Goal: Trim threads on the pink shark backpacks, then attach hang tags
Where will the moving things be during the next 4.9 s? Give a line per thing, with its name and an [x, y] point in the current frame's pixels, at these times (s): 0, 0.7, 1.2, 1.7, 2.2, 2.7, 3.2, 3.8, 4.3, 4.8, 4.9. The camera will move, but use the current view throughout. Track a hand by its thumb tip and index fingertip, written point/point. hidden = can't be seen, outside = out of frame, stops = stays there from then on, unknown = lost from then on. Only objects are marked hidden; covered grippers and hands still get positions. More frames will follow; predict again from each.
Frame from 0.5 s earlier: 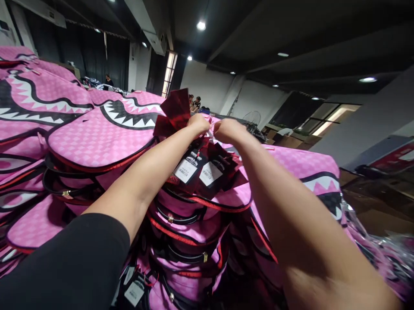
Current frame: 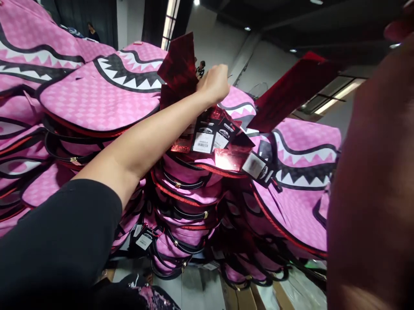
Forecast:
left hand: [230, 78]/[230, 80] [154, 187]/[164, 178] [144, 201]/[154, 198] [159, 198]/[168, 200] [153, 210]/[160, 197] [152, 210]/[155, 211] [160, 203]/[161, 205] [161, 206]/[162, 209] [159, 205]/[160, 207] stops

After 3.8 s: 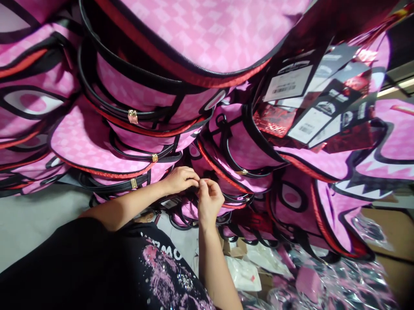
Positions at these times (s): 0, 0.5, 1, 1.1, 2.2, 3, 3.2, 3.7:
left hand: [198, 183]/[199, 185] [194, 180]/[195, 182] stops

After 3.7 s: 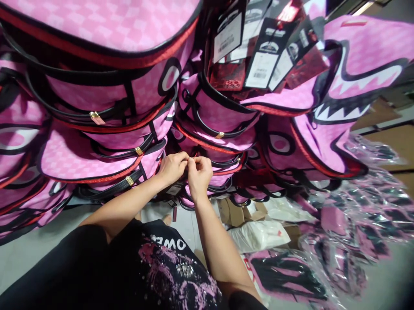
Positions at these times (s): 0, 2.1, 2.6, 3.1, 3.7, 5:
red and black hang tag: [169, 191] hidden hidden hidden [169, 171] hidden
red and black hang tag: [175, 213] [171, 209] [176, 218] [188, 237] [179, 205] [185, 188]
right hand: [193, 159]/[192, 164] [186, 213]/[185, 213] unknown

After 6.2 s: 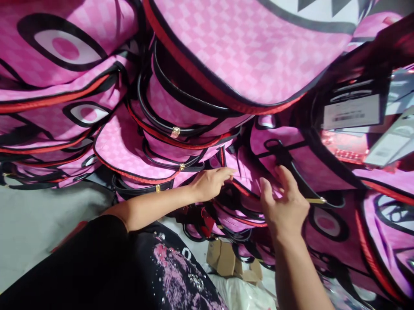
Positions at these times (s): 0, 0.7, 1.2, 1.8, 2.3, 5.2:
left hand: [223, 177]/[234, 176] [227, 157]/[236, 157] [242, 149]/[258, 150] [254, 153]/[269, 159] [248, 151]/[264, 154] [273, 154]/[274, 154]

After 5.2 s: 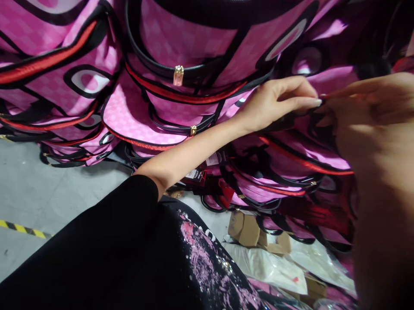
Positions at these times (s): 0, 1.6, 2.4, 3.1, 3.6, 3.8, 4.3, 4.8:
red and black hang tag: [223, 190] [225, 192] [226, 192] [226, 191] [230, 193] [230, 193] [233, 193] [233, 194]
left hand: [326, 91]/[327, 95] [306, 97]/[294, 106] [303, 106]/[289, 115] [297, 101]/[291, 108] [316, 103]/[314, 103] [305, 114]/[302, 116] [291, 116]/[297, 120] [286, 116]/[289, 121]
right hand: [332, 103]/[320, 97] [317, 114]/[295, 111] [300, 108]/[300, 106] [322, 102]/[309, 108] [335, 100]/[329, 110] [325, 117]/[319, 116] [315, 113]/[305, 118] [310, 114]/[297, 122]

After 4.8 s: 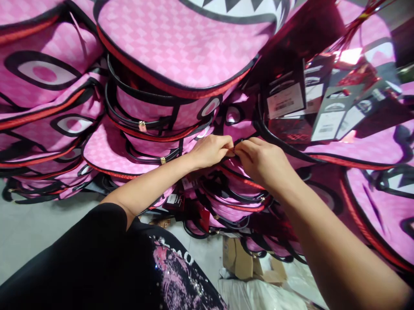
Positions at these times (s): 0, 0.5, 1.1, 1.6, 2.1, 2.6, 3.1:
red and black hang tag: [201, 215] [203, 216] [207, 222] stops
left hand: [227, 150]/[230, 153] [232, 153]/[230, 154] [225, 152]/[229, 156] [227, 152]/[230, 152] [232, 150]/[232, 151] [233, 150]/[236, 152] [236, 152]/[238, 152]
right hand: [238, 150]/[234, 155] [239, 153]/[234, 157] [237, 149]/[235, 148] [243, 148]/[242, 143] [245, 145]/[248, 140] [245, 147]/[251, 142] [246, 148]/[251, 143]

